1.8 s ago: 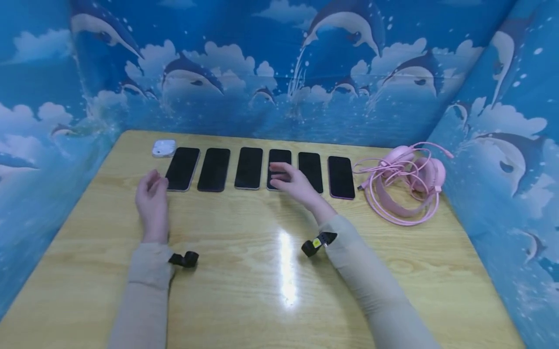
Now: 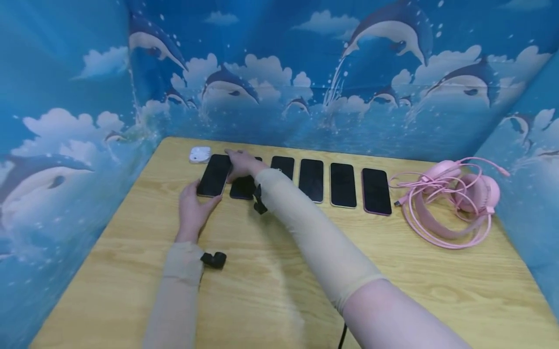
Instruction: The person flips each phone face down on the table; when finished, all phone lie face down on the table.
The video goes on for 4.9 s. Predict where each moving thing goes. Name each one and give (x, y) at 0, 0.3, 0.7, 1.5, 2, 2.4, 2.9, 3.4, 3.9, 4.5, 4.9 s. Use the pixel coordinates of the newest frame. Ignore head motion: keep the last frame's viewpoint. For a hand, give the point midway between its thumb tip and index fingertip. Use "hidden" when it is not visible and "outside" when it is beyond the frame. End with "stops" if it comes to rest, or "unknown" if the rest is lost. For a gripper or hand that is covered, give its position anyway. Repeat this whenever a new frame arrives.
left hand: (208, 188) (208, 188) (208, 187) (194, 179) (190, 179) (187, 180) (189, 185) (192, 187) (190, 186) (214, 183) (233, 190)
right hand: (223, 165) (222, 165) (222, 163) (208, 154) (207, 153) (208, 157) (214, 170) (218, 171) (216, 169) (245, 156) (251, 159)

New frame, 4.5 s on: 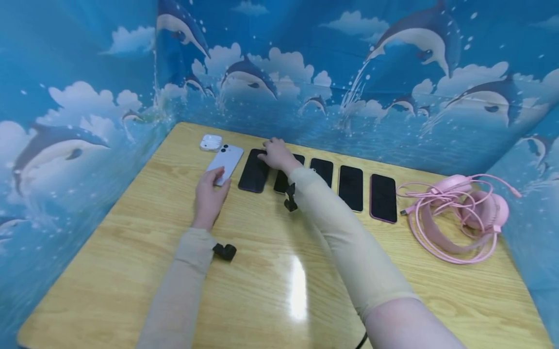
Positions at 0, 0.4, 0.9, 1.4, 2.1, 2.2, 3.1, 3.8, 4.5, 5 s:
left hand: (226, 173) (244, 182) (245, 184) (248, 185) (251, 184) (251, 183) (246, 179) (243, 175) (243, 184) (242, 184)
right hand: (258, 150) (264, 154) (264, 157) (266, 155) (262, 144) (262, 144) (256, 140) (251, 145) (253, 161) (255, 160)

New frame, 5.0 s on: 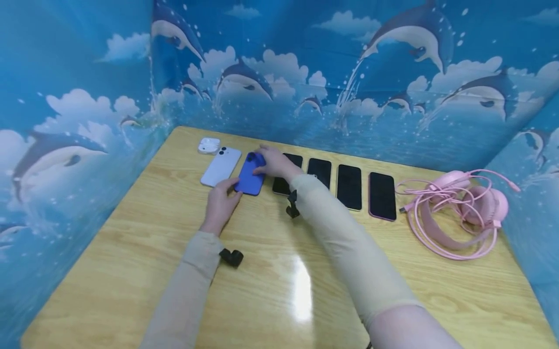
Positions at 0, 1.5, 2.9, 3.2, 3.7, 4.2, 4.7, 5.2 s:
left hand: (239, 185) (281, 186) (289, 186) (289, 185) (292, 183) (290, 183) (285, 181) (280, 181)
right hand: (252, 161) (295, 163) (293, 150) (295, 152) (291, 155) (283, 148) (283, 148) (283, 156)

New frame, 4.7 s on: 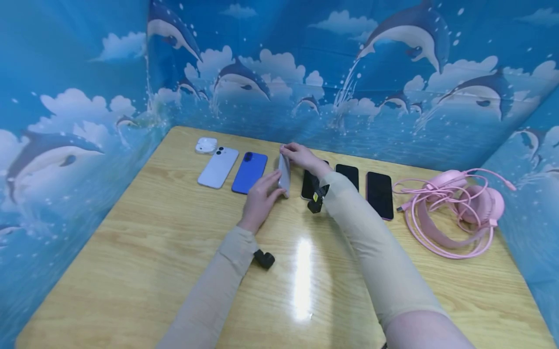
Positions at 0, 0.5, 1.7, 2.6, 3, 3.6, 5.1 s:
pale blue-white phone: (312, 181) (312, 181) (312, 181) (312, 181) (319, 179) (320, 180) (323, 173)
left hand: (282, 181) (277, 181) (275, 184) (317, 178) (316, 187) (315, 189) (323, 187)
right hand: (281, 147) (281, 156) (288, 161) (322, 171) (323, 171) (325, 168) (321, 156)

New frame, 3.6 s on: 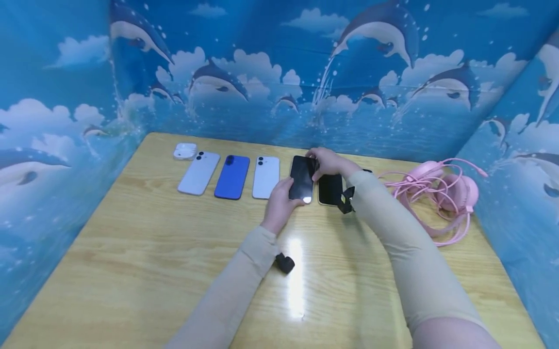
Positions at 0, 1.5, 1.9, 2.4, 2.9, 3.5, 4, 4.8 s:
left hand: (298, 189) (306, 187) (305, 181) (301, 183) (297, 190) (300, 190) (306, 186) (328, 194)
right hand: (308, 167) (303, 155) (299, 154) (299, 161) (297, 166) (297, 166) (335, 169) (338, 173)

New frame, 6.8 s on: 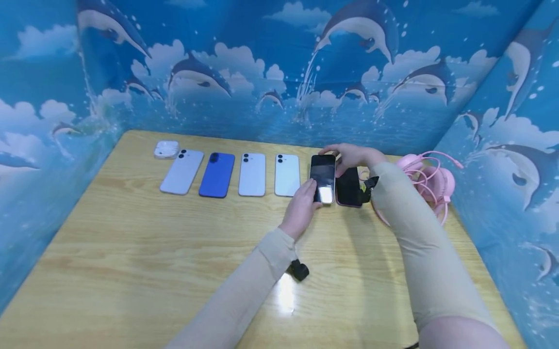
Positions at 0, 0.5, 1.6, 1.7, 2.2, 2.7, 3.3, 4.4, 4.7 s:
left hand: (318, 192) (320, 191) (318, 188) (318, 188) (313, 193) (314, 192) (316, 190) (347, 196) (346, 196)
right hand: (326, 163) (326, 159) (317, 162) (317, 162) (316, 166) (314, 163) (343, 163) (352, 173) (351, 173)

